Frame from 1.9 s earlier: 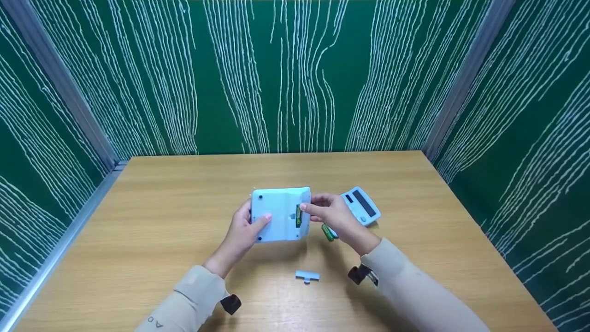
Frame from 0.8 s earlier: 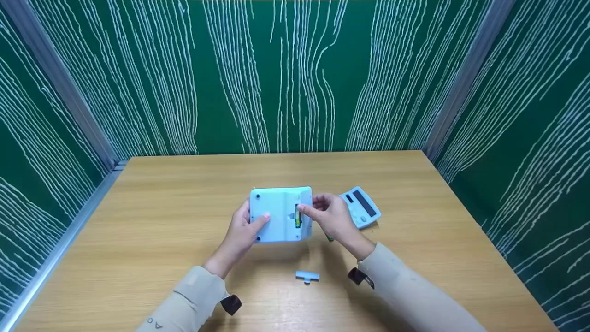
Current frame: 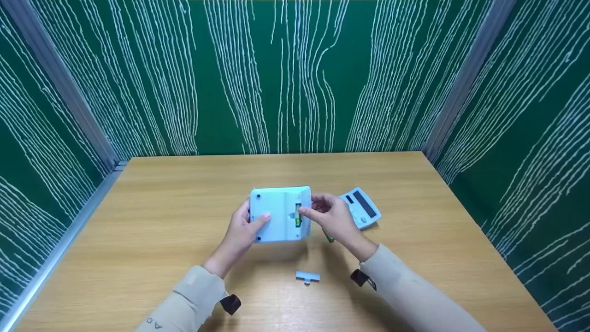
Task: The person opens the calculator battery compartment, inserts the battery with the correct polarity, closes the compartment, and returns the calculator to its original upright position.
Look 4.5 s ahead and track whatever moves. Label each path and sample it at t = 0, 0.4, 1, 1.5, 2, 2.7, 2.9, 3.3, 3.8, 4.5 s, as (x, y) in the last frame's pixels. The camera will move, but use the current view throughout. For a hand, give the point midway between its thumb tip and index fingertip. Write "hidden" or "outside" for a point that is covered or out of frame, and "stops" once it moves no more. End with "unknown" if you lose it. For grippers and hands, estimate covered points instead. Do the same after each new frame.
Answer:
light blue calculator: (280, 215) (276, 211) (270, 209) stops
light blue battery cover: (308, 277) (308, 277) (308, 277) (308, 277) (308, 277) (306, 276) (306, 276) (306, 274) (307, 274) (304, 265)
green battery: (298, 216) (295, 211) (287, 208) stops
left hand: (278, 202) (275, 199) (269, 198) stops
right hand: (316, 202) (317, 206) (318, 221) (313, 236) (311, 251) (314, 271) (314, 273) (313, 274) (314, 275) (312, 265)

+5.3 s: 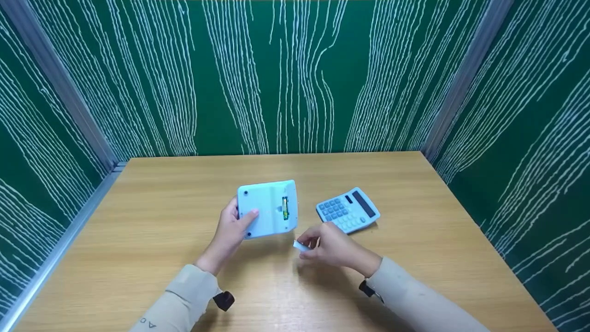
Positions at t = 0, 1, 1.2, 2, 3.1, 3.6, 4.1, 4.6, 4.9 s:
light blue calculator: (267, 209) (270, 210) (271, 210) (272, 210) (275, 211) (276, 211) (278, 212) stops
light blue battery cover: (302, 248) (301, 228) (301, 226) (302, 217) (297, 210) stops
left hand: (267, 200) (270, 199) (270, 199) (271, 199) (275, 201) stops
right hand: (310, 249) (309, 229) (309, 226) (311, 217) (306, 207) (307, 205) (306, 207) stops

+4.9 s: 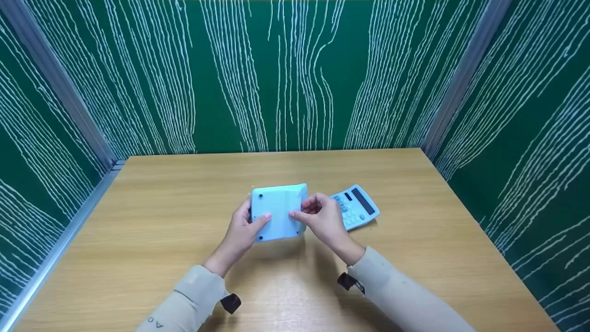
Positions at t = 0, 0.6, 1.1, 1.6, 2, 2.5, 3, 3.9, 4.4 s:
left hand: (278, 200) (275, 200) (275, 201) (275, 201) (276, 200) (279, 201) (284, 202) (294, 216) (299, 224)

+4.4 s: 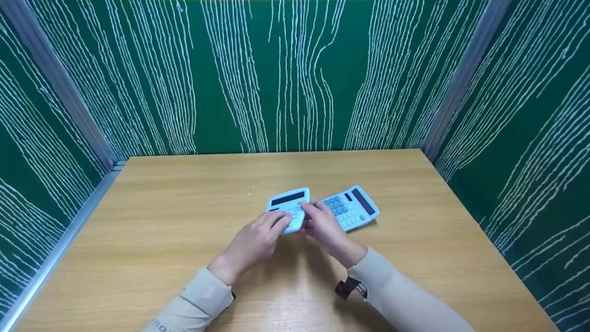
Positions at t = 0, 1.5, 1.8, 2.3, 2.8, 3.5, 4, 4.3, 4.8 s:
light blue calculator: (287, 211) (286, 214) (283, 214) (275, 215) (263, 220) (251, 227) (250, 230) (250, 233) (249, 236)
left hand: (300, 225) (278, 197) (269, 197) (263, 202) (254, 207) (242, 212) (241, 217) (240, 222) (239, 225)
right hand: (312, 202) (317, 199) (314, 198) (305, 199) (296, 205) (285, 214) (284, 218) (283, 221) (282, 225)

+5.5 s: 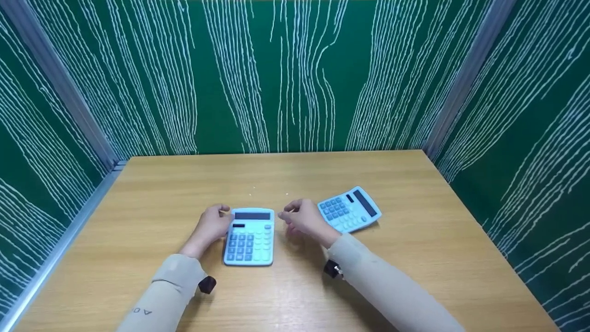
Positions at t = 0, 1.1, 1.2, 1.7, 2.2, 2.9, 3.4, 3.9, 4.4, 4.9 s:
left hand: (243, 209) (267, 193) (270, 193) (282, 193) (294, 197) (310, 196) (321, 196) (326, 196) (331, 196) (332, 198)
right hand: (293, 211) (325, 192) (327, 191) (339, 189) (351, 190) (366, 191) (378, 192) (387, 194) (388, 202) (387, 206)

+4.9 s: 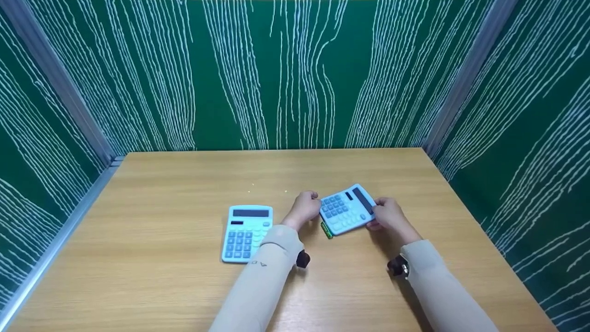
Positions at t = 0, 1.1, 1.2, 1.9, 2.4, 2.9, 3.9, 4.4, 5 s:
light blue calculator: (348, 208) (347, 199) (346, 198) (339, 197) (332, 198) (324, 203) (316, 222) (310, 225) (309, 222)
left hand: (331, 195) (329, 190) (328, 190) (324, 190) (317, 191) (309, 194) (298, 203) (295, 203) (292, 199)
right hand: (386, 204) (388, 194) (386, 194) (379, 191) (372, 193) (364, 196) (346, 203) (340, 204) (340, 202)

